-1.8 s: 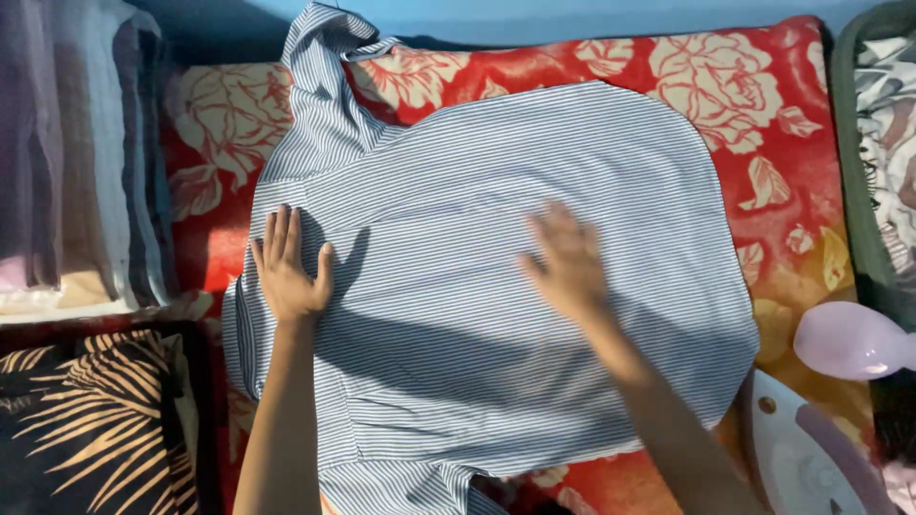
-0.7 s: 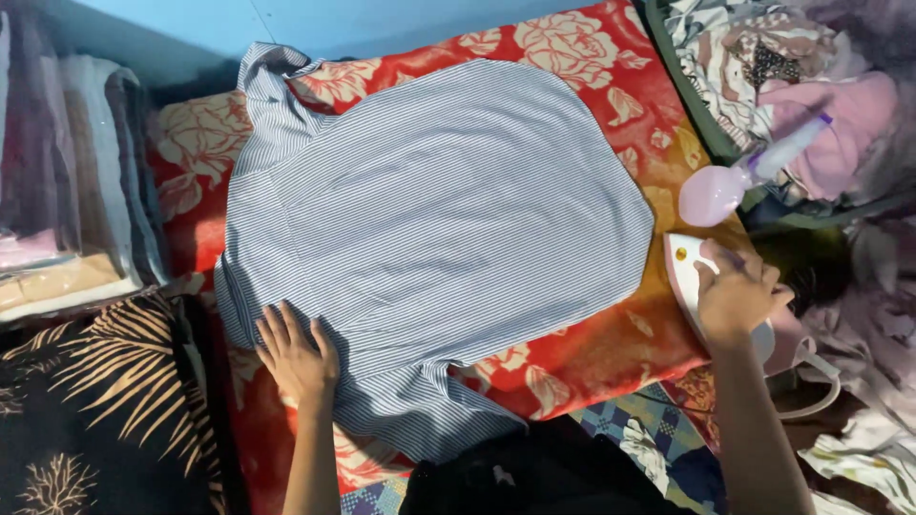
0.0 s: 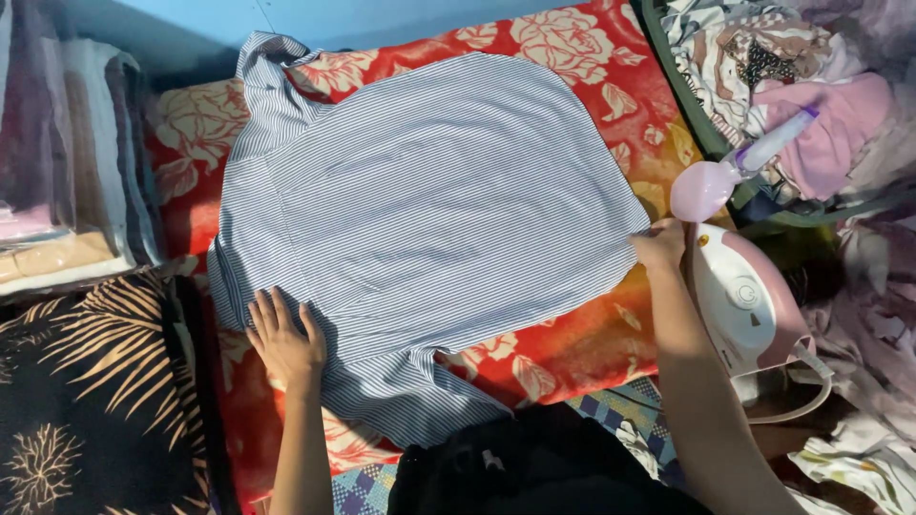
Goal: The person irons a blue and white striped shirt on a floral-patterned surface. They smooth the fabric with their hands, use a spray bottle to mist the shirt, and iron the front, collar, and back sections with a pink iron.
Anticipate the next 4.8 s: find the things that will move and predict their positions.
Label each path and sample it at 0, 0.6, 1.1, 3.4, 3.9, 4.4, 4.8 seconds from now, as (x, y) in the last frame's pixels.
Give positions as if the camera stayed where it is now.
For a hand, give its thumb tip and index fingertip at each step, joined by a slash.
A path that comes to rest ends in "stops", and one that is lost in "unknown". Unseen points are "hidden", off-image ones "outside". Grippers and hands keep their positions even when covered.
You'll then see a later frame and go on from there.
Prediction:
lilac spray bottle: (734, 170) (734, 170) (734, 170) (631, 389) (474, 360) (632, 318) (732, 233)
left hand: (306, 307)/(274, 289) (303, 307)/(271, 289) (301, 309)/(271, 289) (272, 389)/(247, 375) stops
right hand: (629, 237)/(652, 228) (592, 220)/(619, 199) (530, 243)/(529, 210) (617, 375)/(621, 353) (478, 344)/(471, 335) (618, 281)/(626, 276) (745, 188)/(764, 172)

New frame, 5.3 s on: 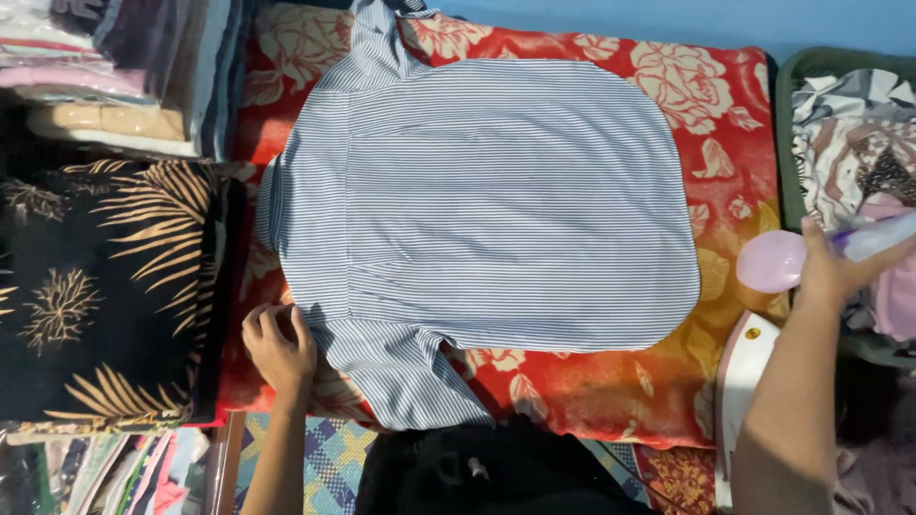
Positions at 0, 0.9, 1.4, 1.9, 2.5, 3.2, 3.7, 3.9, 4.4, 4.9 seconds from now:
pink and white iron: (747, 375) (551, 322) (534, 329) (529, 322) (493, 330) (483, 311) (388, 302) (334, 295) (304, 274) (360, 277)
lilac spray bottle: (819, 252) (767, 261) stops
left hand: (293, 312)/(283, 310) (290, 272)/(278, 287) (299, 276)/(281, 277) (433, 378)/(423, 365) (426, 360)/(426, 351) (285, 275)/(275, 289) stops
right hand: (810, 222)/(912, 237) (564, 279)/(585, 287) (546, 306)/(565, 305) (536, 303)/(556, 299) (497, 311)/(521, 311) (511, 280)/(534, 288) (449, 283)/(473, 289) (411, 282)/(439, 290) (356, 279)/(382, 279) (353, 286)/(377, 285)

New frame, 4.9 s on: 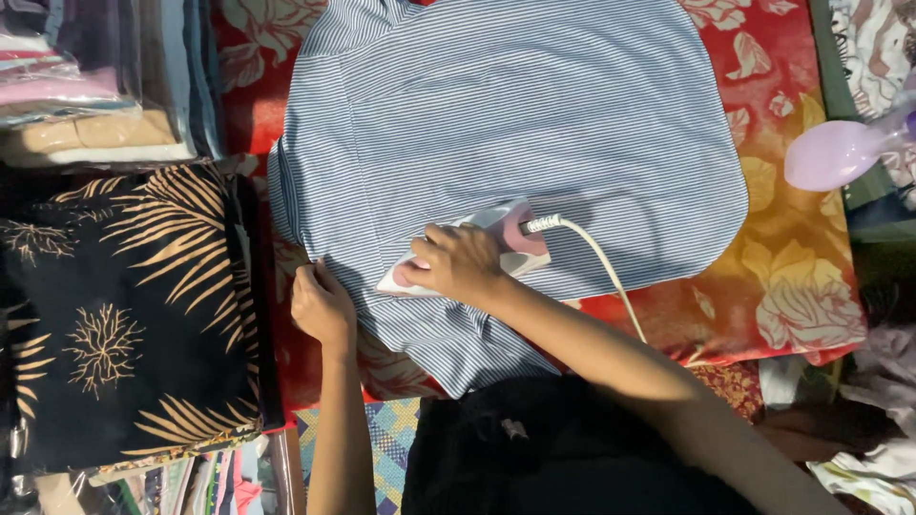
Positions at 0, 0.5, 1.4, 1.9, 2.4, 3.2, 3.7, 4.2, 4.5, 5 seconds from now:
pink and white iron: (467, 256) (642, 230) (564, 242) (695, 219) (631, 193) (528, 207) (486, 210) (465, 216) (449, 221) (562, 204)
right hand: (401, 265)/(426, 259) (603, 198)/(628, 210) (520, 220)/(540, 229) (687, 171)/(695, 189) (618, 151)/(628, 172) (495, 183)/(514, 196) (449, 192)/(469, 200) (419, 202)/(439, 208) (401, 209)/(420, 213) (526, 174)/(547, 183)

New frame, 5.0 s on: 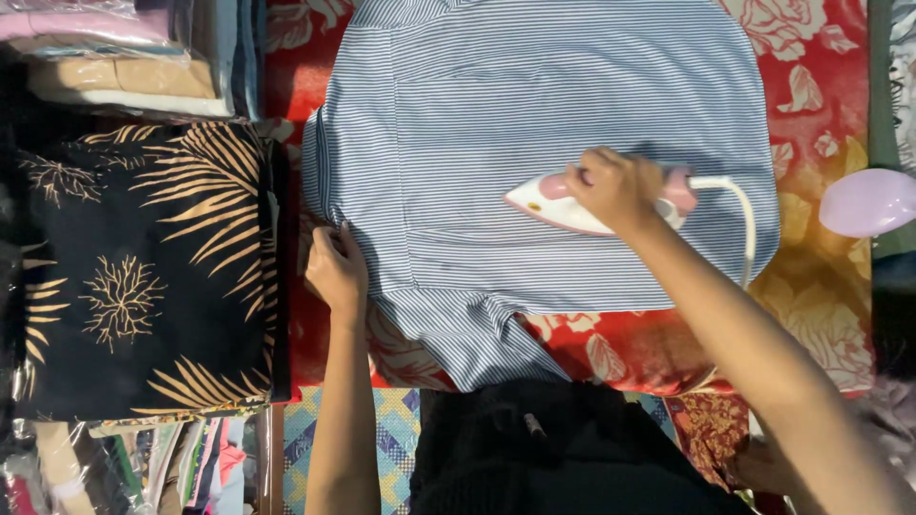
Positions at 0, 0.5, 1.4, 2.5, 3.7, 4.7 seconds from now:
pink and white iron: (601, 200) (687, 274) (505, 254) (704, 231) (432, 204) (726, 219)
left hand: (345, 226)/(333, 235) (342, 225)/(334, 237) (344, 225)/(333, 236) (339, 227)/(320, 223) (320, 235)/(316, 221) (347, 236)/(325, 230)
right hand: (570, 166)/(590, 178) (644, 270)/(678, 258) (442, 273)/(474, 247) (681, 176)/(711, 197) (370, 227)/(401, 199) (683, 183)/(731, 186)

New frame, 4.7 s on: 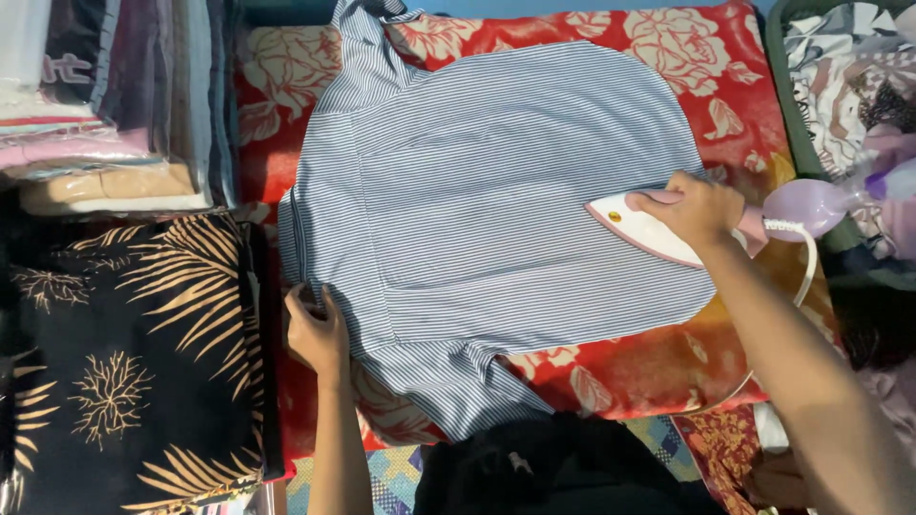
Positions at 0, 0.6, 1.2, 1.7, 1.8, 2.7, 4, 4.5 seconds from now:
pink and white iron: (676, 226) (455, 253) (583, 223) (438, 242) (385, 245) (327, 221) (769, 315) (767, 295)
left hand: (325, 291)/(303, 288) (309, 290)/(299, 284) (302, 295)/(292, 285) (303, 309)/(295, 281) (304, 312)/(299, 283) (298, 311)/(298, 285) (329, 314)/(333, 327) (347, 339)/(350, 357)
right hand: (630, 199)/(674, 195) (395, 261)/(422, 235) (534, 199)/(579, 195) (424, 205)/(413, 168) (361, 207)/(354, 175) (291, 174)/(294, 152) (776, 268)/(772, 241) (605, 332)/(596, 303)

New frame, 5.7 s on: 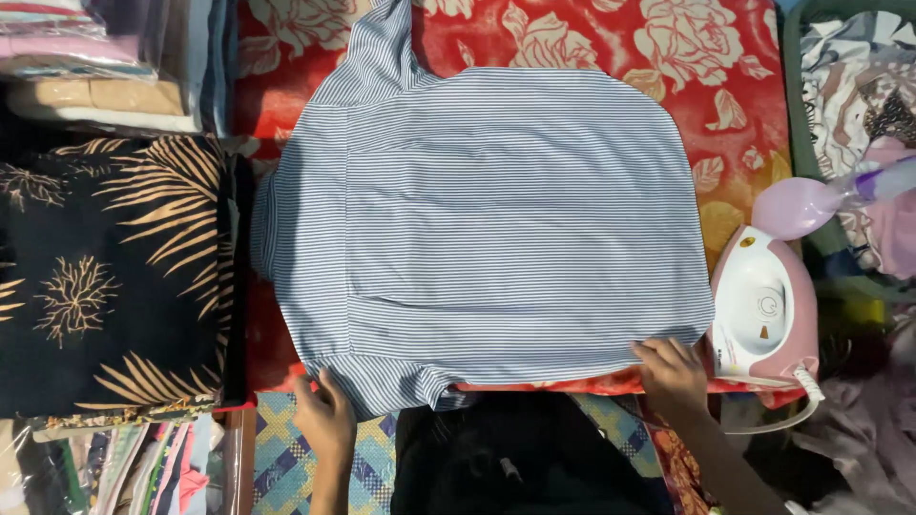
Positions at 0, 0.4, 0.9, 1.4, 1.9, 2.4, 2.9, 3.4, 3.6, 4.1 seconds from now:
pink and white iron: (763, 308) (764, 323) (720, 295) (496, 221) (434, 198) (430, 191) (435, 200) (424, 188) (424, 196) (400, 239)
left hand: (323, 373)/(318, 383) (348, 331)/(325, 326) (355, 269)/(320, 244) (358, 262)/(306, 228) (363, 260)/(307, 225) (366, 261)/(309, 225) (362, 259)/(307, 225) (362, 260)/(307, 226) (361, 260)/(306, 226) (348, 257)/(309, 223)
right hand: (653, 358)/(633, 342) (777, 320)/(810, 328) (737, 294)/(764, 287) (502, 213)/(501, 199) (436, 193)/(436, 178) (427, 180)/(434, 175) (438, 185)/(438, 171) (426, 174)/(427, 163) (425, 178)/(427, 170) (382, 234)/(398, 231)

